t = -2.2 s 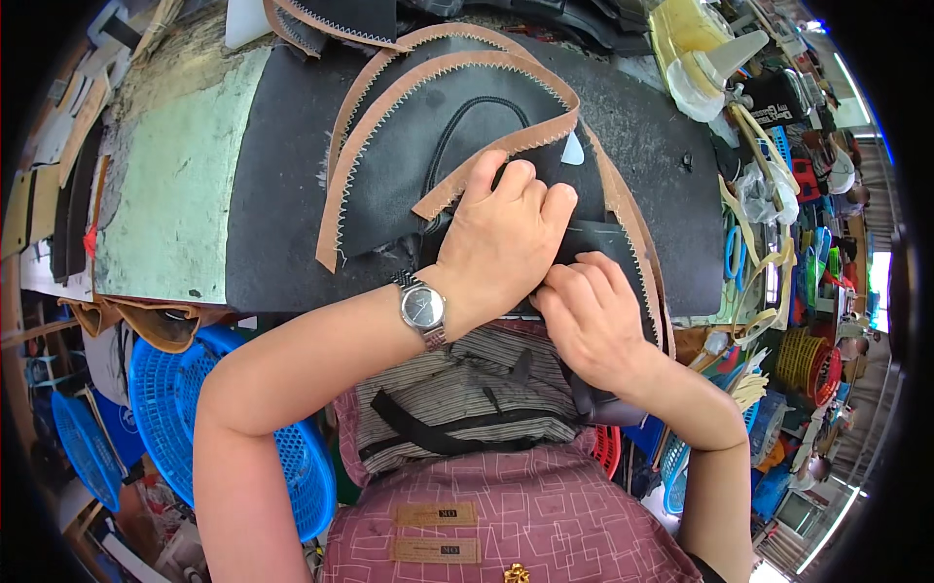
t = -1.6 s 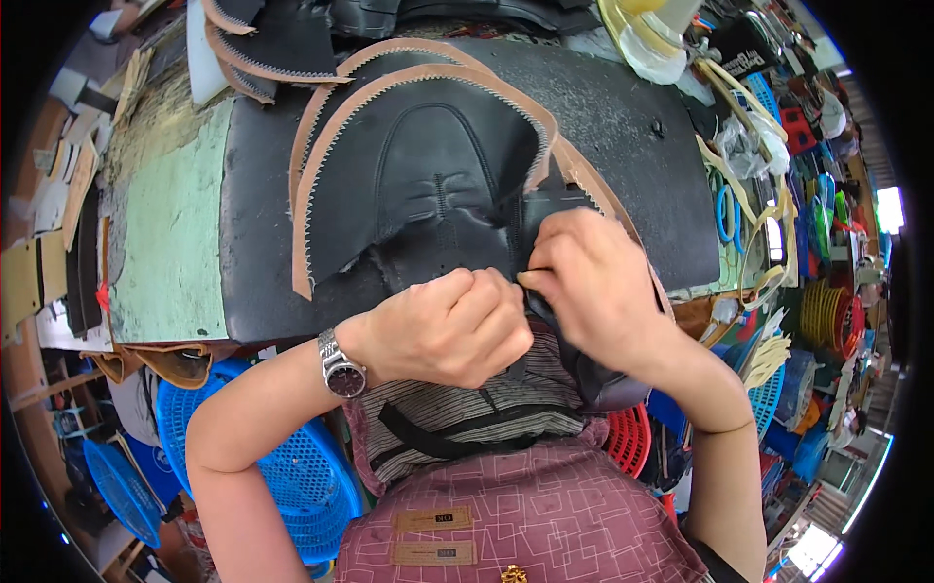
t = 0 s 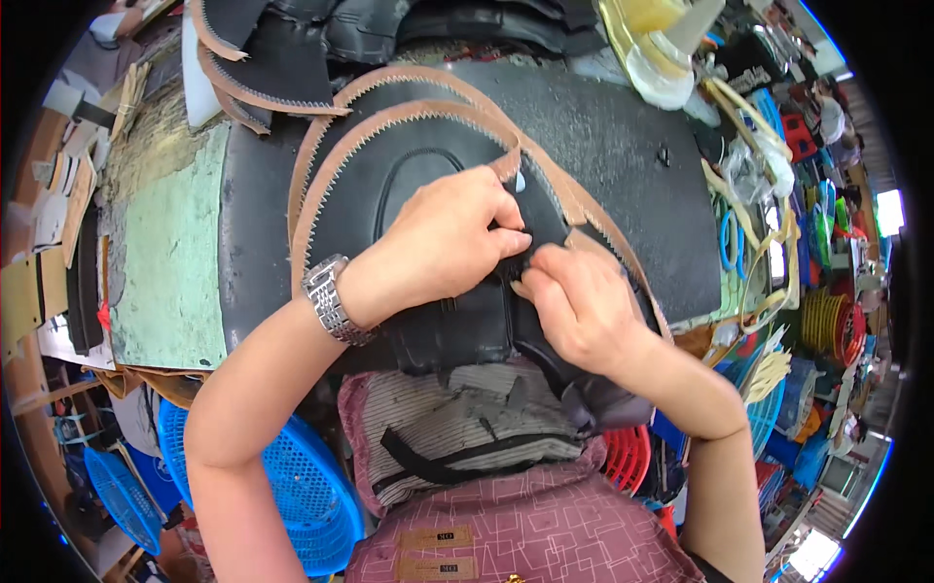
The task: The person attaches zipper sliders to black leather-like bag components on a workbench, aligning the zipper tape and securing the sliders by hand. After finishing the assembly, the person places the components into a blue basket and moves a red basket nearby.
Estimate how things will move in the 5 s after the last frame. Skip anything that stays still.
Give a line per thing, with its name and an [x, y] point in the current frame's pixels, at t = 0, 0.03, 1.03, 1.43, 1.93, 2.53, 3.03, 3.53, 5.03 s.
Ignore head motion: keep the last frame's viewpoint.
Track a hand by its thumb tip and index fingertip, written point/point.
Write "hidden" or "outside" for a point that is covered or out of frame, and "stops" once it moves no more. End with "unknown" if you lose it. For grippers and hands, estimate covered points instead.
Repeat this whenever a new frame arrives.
black leather uppers with tan trim: [474, 248] [476, 245] [489, 248] [490, 250] [483, 245] [483, 262] [468, 250] [382, 38] outside
stack of black leather uppers with tan trim: [372, 32] [372, 32] [372, 32] [372, 32] [372, 32] [372, 32] [372, 32] [375, 42] [401, 5]
left hand: [511, 239]/[501, 227] [513, 237]/[503, 228] [530, 238]/[521, 241] [526, 237]/[515, 242] [524, 244]/[511, 245] [515, 229]/[503, 222] [321, 211]/[325, 178] [249, 28]/[222, 46] outside
right hand: [532, 300]/[536, 279] [533, 296]/[538, 278] [536, 272]/[546, 261] [534, 273]/[541, 262] [532, 287]/[539, 280] [604, 342]/[629, 288] [604, 315]/[601, 269] outside [444, 9]/[446, 2]

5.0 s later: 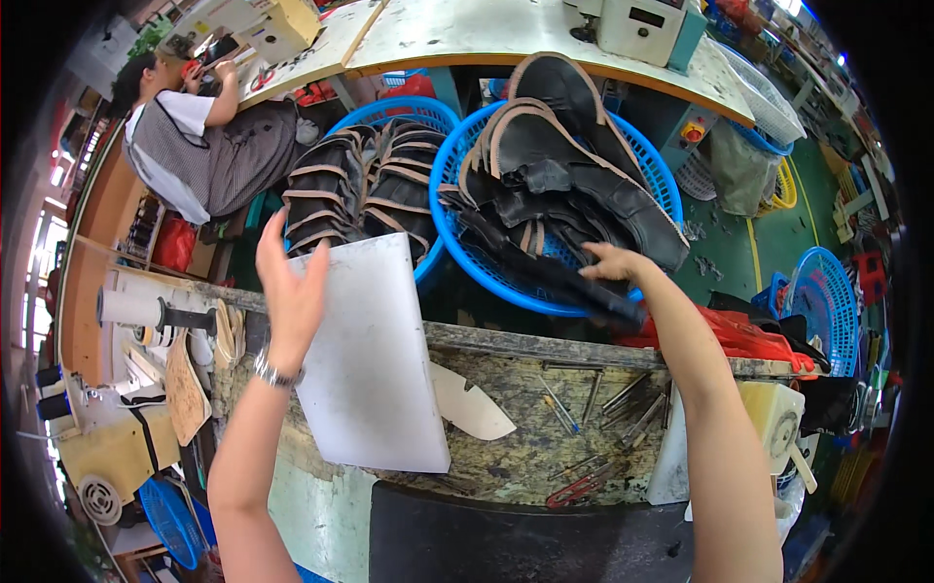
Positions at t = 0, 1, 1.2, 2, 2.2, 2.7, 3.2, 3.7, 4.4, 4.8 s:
stack of black leather uppers with tan trim: [540, 233] [565, 225] stops

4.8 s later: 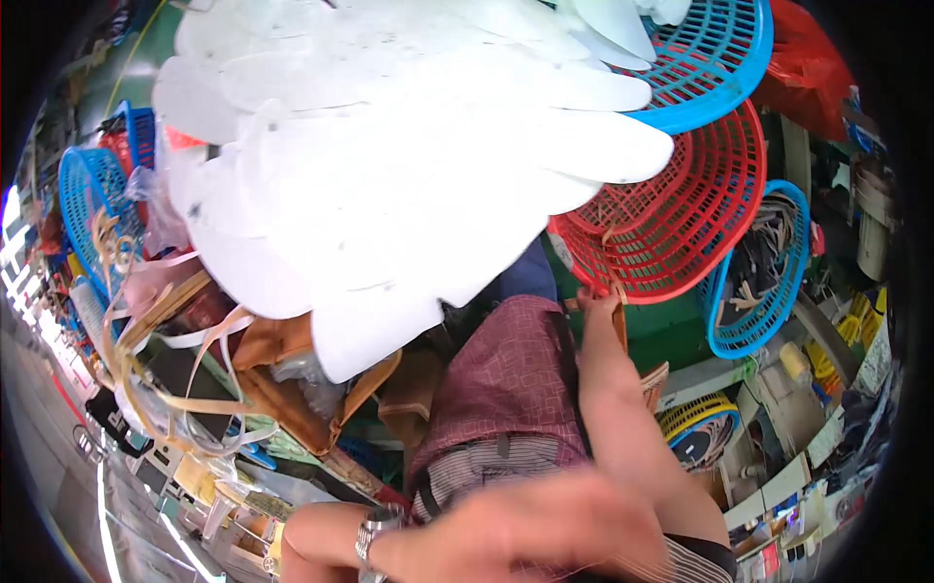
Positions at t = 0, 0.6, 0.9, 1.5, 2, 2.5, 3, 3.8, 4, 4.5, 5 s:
red plastic basket: [660, 197] [702, 235] [793, 374] hidden outside outside outside outside hidden hidden outside
left hand: [576, 550]/[630, 524] [631, 279]/[601, 251] [733, 339]/[686, 268] unknown
right hand: [617, 277]/[600, 275] [692, 315]/[686, 296] [744, 415]/[740, 403] [562, 576]/[561, 539] [310, 579]/[289, 552] [274, 571]/[257, 549] [279, 578]/[265, 564] outside unknown

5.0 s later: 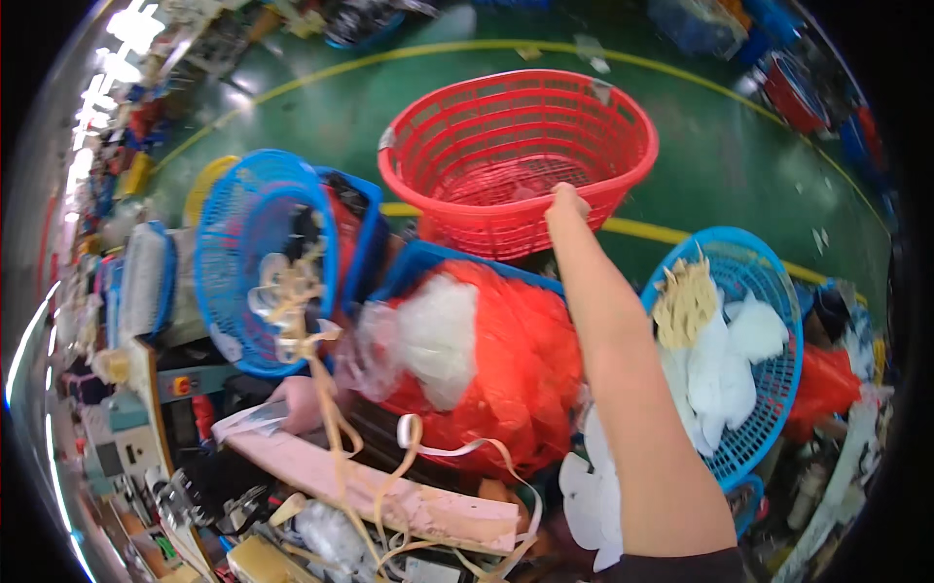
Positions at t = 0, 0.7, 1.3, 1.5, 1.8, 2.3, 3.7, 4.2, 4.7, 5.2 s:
red plastic basket: [518, 163] [565, 192] [599, 108] stops
blue oval plastic basket: [744, 506] [744, 506] [744, 506] [744, 506] [744, 506] [744, 506] outside outside outside outside
bundle of black uppers with grey lining: hidden hidden [710, 524] [710, 524] [710, 524] [710, 524] outside outside outside outside
left hand: outside outside/[401, 574] [425, 575]/[381, 562] [408, 570]/[368, 557] outside [710, 515]/[731, 488] [754, 506]/[752, 501] outside outside outside
right hand: [558, 186]/[562, 196] [575, 239]/[599, 258] [637, 547]/[660, 523] outside/[633, 574] outside/[624, 579] [650, 550]/[642, 549] outside outside outside outside

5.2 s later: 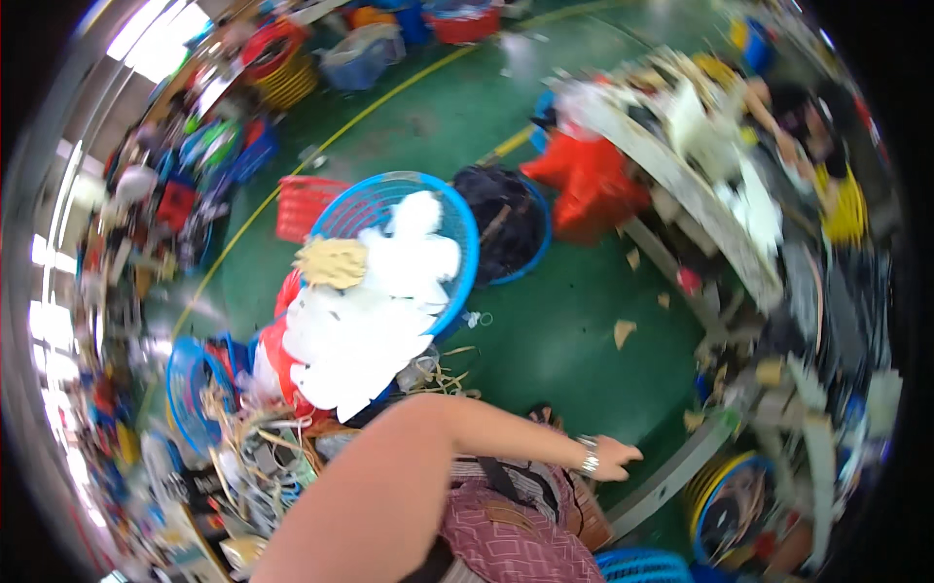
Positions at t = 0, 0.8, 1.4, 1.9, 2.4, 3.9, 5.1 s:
left hand: [615, 477]/[630, 457] outside outside outside [714, 578]/[686, 571] outside outside
right hand: [648, 529]/[659, 530] [290, 411]/[276, 409] [388, 562]/[378, 569] outside outside outside outside

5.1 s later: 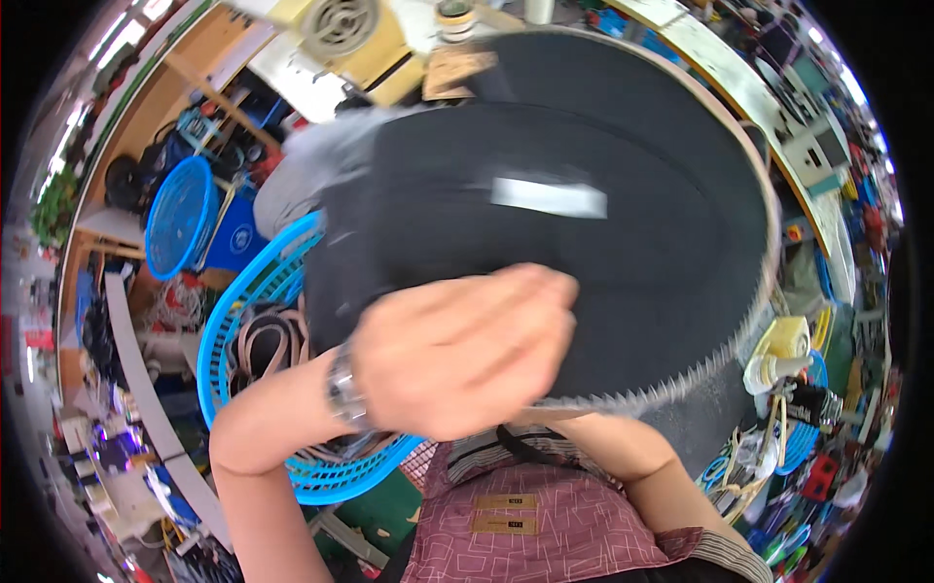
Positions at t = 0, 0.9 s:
bundle of black uppers with grey lining: [555, 233] [607, 261]
left hand: [512, 343]/[544, 321] [584, 283]/[556, 230]
right hand: [456, 364]/[440, 331] [610, 297]/[656, 275]

